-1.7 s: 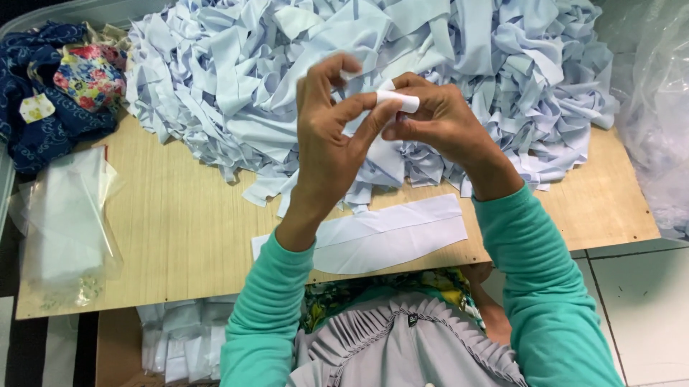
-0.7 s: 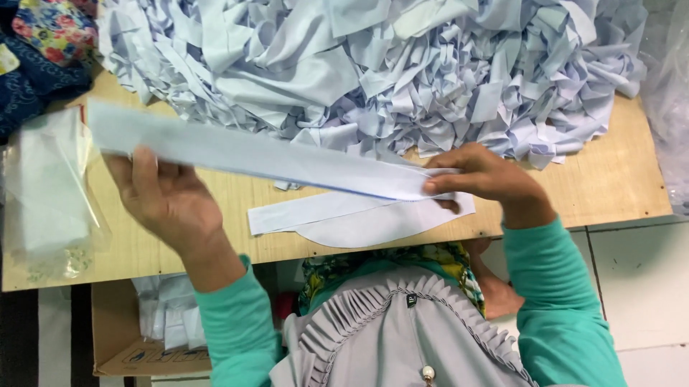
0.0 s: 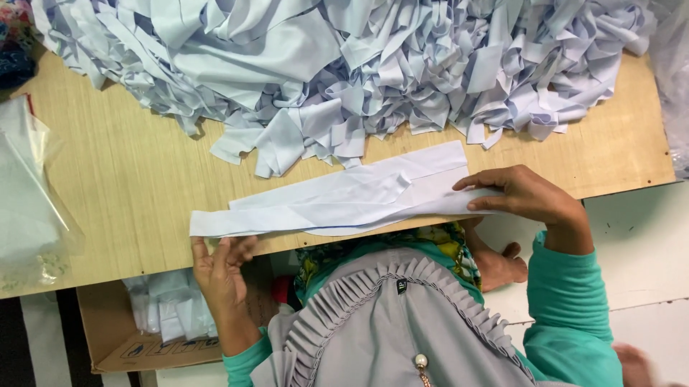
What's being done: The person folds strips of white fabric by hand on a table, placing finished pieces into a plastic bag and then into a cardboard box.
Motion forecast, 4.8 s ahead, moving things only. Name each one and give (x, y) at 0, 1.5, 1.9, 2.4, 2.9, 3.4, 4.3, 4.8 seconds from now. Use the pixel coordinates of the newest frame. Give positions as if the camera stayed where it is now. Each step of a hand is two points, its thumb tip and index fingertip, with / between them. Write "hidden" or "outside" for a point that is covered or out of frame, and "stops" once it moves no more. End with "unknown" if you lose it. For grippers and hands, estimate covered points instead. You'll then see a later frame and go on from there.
white fabric strip with blue edge line: (334, 214) (290, 227) (283, 233) (282, 227) (289, 226) (291, 225) (319, 235) (336, 222)
left hand: (226, 239)/(204, 221) (174, 243)/(171, 220) (131, 270)/(133, 249) (144, 258)/(137, 242) (163, 279)/(143, 252) (158, 263)/(141, 254) (179, 256)/(153, 245) (207, 248)/(190, 237)
right hand: (471, 209)/(456, 190) (409, 194)/(399, 193) (418, 184)/(413, 184) (395, 194)/(397, 201) (405, 185)/(415, 178) (399, 188)/(405, 185) (453, 207)/(457, 185) (460, 194)/(467, 177)

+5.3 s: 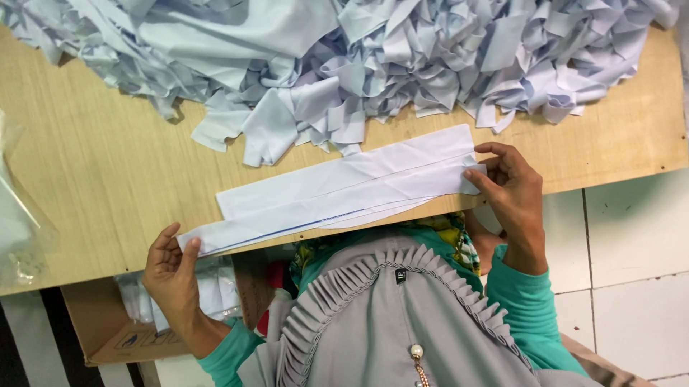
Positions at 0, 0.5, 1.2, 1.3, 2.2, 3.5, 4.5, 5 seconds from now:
white fabric strip with blue edge line: (334, 209) (337, 207) (335, 208) (335, 209) (357, 203) (354, 206) (356, 204) (361, 200)
left hand: (196, 238)/(176, 226) (201, 239)/(180, 225) (200, 240)/(178, 227) (200, 241)/(179, 227) (263, 222)/(247, 195) (234, 232)/(231, 235) (250, 220)/(238, 226) (284, 224)/(272, 217)
right hand: (466, 173)/(478, 150) (462, 169)/(474, 142) (461, 164)/(473, 141) (461, 164)/(472, 141) (467, 158)/(478, 149) (299, 221)/(290, 216) (266, 223)/(246, 194) (282, 204)/(263, 171)

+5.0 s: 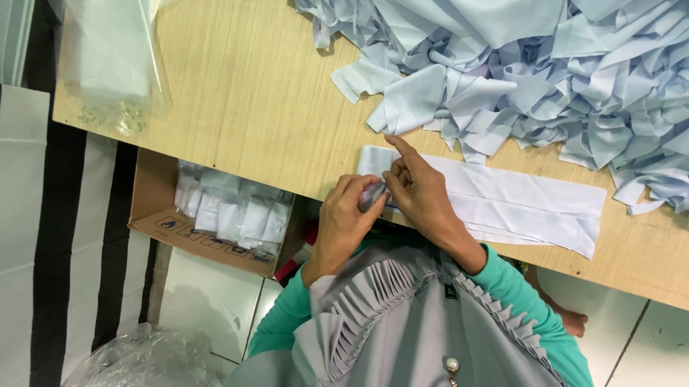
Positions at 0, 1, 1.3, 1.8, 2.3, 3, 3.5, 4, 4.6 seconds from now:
white fabric strip with blue edge line: (474, 211) (473, 213) (476, 213) (476, 213) (474, 212) (487, 215) stops
layered white fabric pieces with curved edge: (480, 197) (480, 197) (481, 198) (481, 197) (480, 196) (493, 200) stops
left hand: (385, 196)/(378, 184) (361, 176)/(366, 170) (363, 176)/(367, 171) (372, 182)/(366, 172) (371, 181)/(352, 169) (410, 200)/(398, 181) (401, 206)/(397, 202) (400, 199)/(403, 203) (404, 203)/(407, 196)
right hand: (389, 177)/(390, 138) (379, 194)/(376, 171) (381, 194)/(379, 184) (389, 184)/(383, 175) (382, 179)/(366, 158) (407, 174)/(403, 145) (410, 171)/(406, 151) (415, 171)/(414, 161) (416, 170)/(421, 163)

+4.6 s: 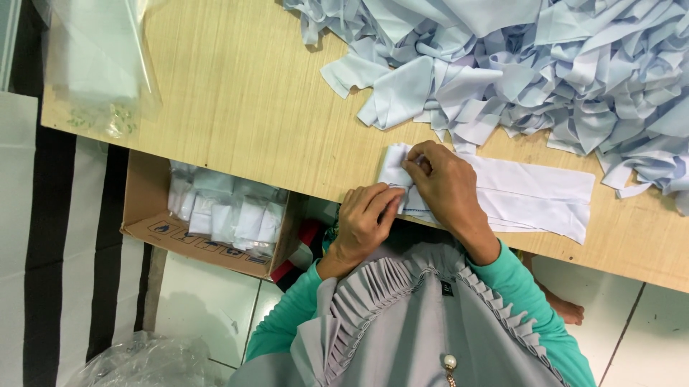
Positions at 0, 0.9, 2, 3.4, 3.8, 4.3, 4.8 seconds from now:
white fabric strip with blue edge line: (484, 205) (496, 205) (507, 205) (484, 206) (480, 206) (485, 206) (447, 199)
layered white fabric pieces with curved edge: (488, 190) (499, 191) (513, 192) (484, 198) (481, 199) (492, 201) (453, 195)
left hand: (398, 196)/(401, 189) (405, 193)/(412, 185) (420, 191)/(430, 166) (432, 194)/(450, 168) (432, 195)/(440, 167) (449, 195)/(432, 152) (391, 179)/(395, 140)
right hand: (409, 163)/(413, 156) (418, 164)/(412, 149) (436, 172)/(436, 166) (444, 153)/(452, 165) (454, 156)/(465, 145) (453, 156)/(432, 156) (425, 151)/(418, 143)

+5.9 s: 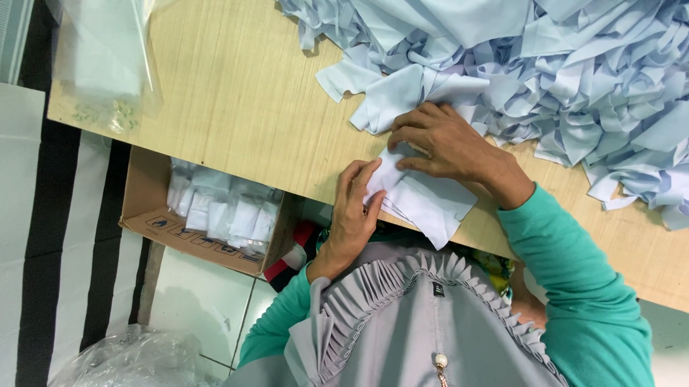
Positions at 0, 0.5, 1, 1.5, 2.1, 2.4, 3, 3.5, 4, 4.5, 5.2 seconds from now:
white fabric strip with blue edge line: (412, 198) (411, 191) (406, 192) (400, 188) (402, 192) (395, 176) (399, 172) (403, 177) (398, 183) (385, 194) (341, 232)
layered white fabric pieces with curved edge: (418, 195) (415, 188) (409, 191) (404, 189) (407, 193) (398, 179) (399, 172) (403, 177) (398, 183) (385, 194) (341, 232)
left hand: (380, 189)/(377, 159) (373, 174)/(379, 145) (363, 193)/(388, 160) (382, 187)/(380, 159) (389, 194)/(382, 155) (377, 172)/(381, 141) (382, 196)/(385, 173) (393, 203)/(398, 180) (396, 213)/(398, 186) (376, 214)/(367, 179) (152, 101)/(116, 89)
right hand: (398, 165)/(393, 145) (399, 157)/(399, 144) (418, 162)/(405, 161) (393, 173)/(394, 149) (403, 180)/(397, 161) (402, 164)/(398, 149) (429, 164)/(407, 166) (431, 170)/(411, 180) (404, 173)/(392, 165) (399, 174)/(397, 165) (217, 107)/(204, 97)

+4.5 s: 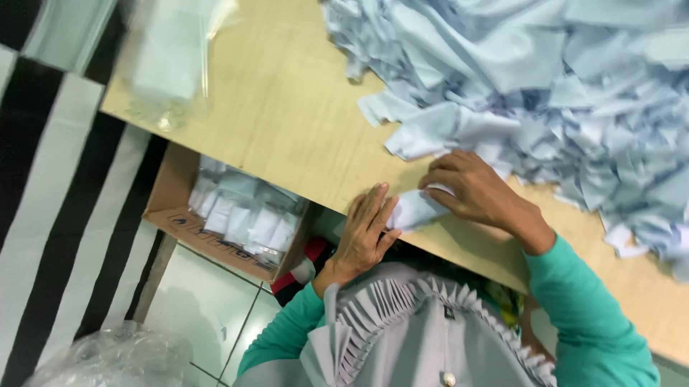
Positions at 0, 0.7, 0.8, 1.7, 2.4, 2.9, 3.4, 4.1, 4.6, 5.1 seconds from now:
white fabric strip with blue edge line: (417, 209) (373, 238) (373, 238) (373, 238) (406, 226) (407, 225) (403, 231) stops
layered white fabric pieces with curved edge: (417, 209) (373, 238) (373, 238) (373, 238) (406, 226) (407, 225) (403, 231) stops
small clear plastic bag: hidden (151, 58) (157, 59) (257, 109) (276, 122) (281, 124) (281, 124) (302, 122) (313, 125) (310, 136)
left hand: (400, 230)/(396, 196) (204, 104)/(175, 89) (204, 104)/(199, 100) (177, 108)/(187, 106) (288, 174)/(296, 168) (405, 236)/(395, 203) (396, 233)/(393, 210) (250, 158)/(258, 153) (315, 163)/(317, 152) (335, 139)/(314, 120)
right hand: (426, 195)/(424, 186) (264, 116)/(254, 106) (256, 116)/(241, 102) (325, 48)/(323, 41) (418, 208)/(415, 189) (417, 226)/(416, 201) (417, 228)/(416, 215) stops

